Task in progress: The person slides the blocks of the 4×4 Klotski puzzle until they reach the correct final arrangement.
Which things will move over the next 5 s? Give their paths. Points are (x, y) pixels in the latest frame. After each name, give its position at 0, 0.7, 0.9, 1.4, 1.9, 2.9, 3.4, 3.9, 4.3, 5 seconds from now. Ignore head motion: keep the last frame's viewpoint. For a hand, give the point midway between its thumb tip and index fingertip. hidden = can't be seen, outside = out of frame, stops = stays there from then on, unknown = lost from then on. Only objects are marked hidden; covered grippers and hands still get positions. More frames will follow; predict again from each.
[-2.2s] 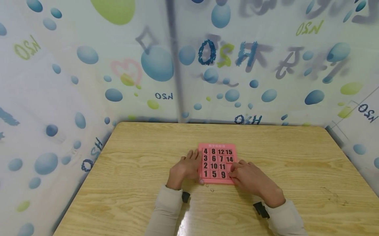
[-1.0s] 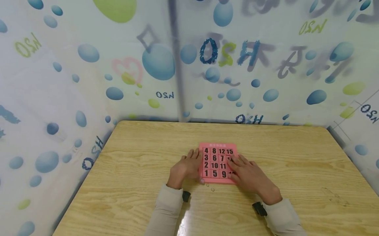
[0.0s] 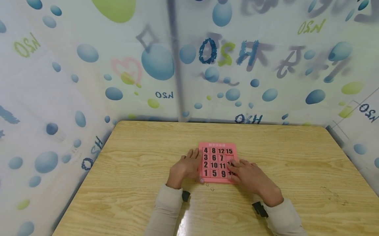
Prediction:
right hand: (225, 171) (225, 175) (225, 175) (226, 160) (223, 158) (223, 163) (224, 164) (217, 158) (216, 158) (221, 157)

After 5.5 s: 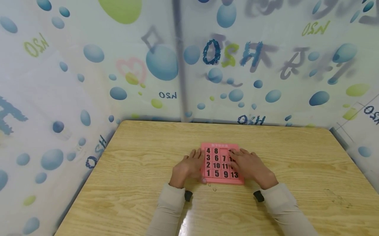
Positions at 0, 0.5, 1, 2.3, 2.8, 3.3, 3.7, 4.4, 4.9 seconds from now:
pink tile number 8: (216, 151) (216, 151) (217, 151) (223, 151) (224, 151) hidden hidden (224, 151) (224, 151)
pink tile number 4: (208, 151) (208, 151) (208, 151) (208, 151) (208, 151) (208, 151) (209, 150) (215, 150) (216, 151)
right hand: (226, 158) (221, 157) (211, 158) (218, 158) (218, 158) (207, 159) (204, 158) (208, 158) (211, 158)

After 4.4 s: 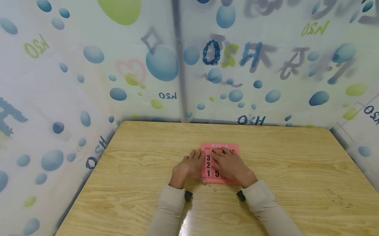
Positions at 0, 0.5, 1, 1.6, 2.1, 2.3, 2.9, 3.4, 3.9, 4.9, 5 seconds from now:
right hand: (208, 159) (211, 159) (211, 159) (205, 166) (204, 163) (204, 162) (205, 159) (205, 164) (205, 173) (205, 169) (205, 169)

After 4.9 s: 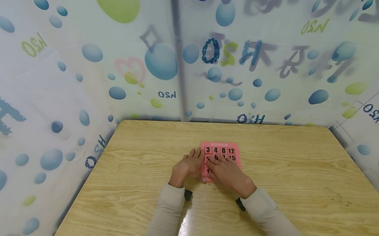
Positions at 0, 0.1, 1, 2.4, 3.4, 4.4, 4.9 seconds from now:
pink tile number 1: (208, 172) (208, 172) (208, 172) (208, 170) (209, 164) stops
right hand: (204, 168) (204, 168) (204, 165) (205, 177) (205, 173) (216, 181) (214, 182)

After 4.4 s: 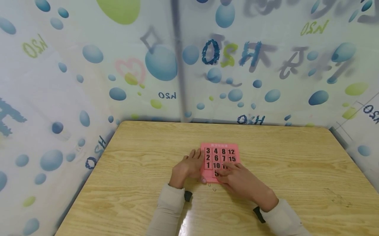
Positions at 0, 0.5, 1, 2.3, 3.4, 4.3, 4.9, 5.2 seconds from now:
pink tile number 5: (217, 174) (215, 174) (211, 174) (208, 173) stops
pink tile number 9: hidden hidden hidden (225, 174) (224, 174) (217, 174) stops
right hand: (216, 182) (214, 183) (210, 183) (217, 178) (224, 180) (218, 180) (224, 179) (230, 180)

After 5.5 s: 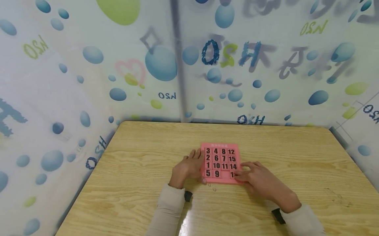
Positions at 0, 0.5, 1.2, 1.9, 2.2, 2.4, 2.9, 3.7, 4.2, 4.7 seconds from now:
pink tile number 14: (233, 167) (233, 167) (233, 167) (233, 167) (233, 167) (233, 167) (233, 170) (234, 175) stops
pink tile number 13: (233, 174) (231, 174) (226, 175) stops
right hand: (235, 180) (232, 181) (225, 181) (230, 169) (229, 171) (229, 172) (230, 174) (230, 179) (231, 179) (228, 166)

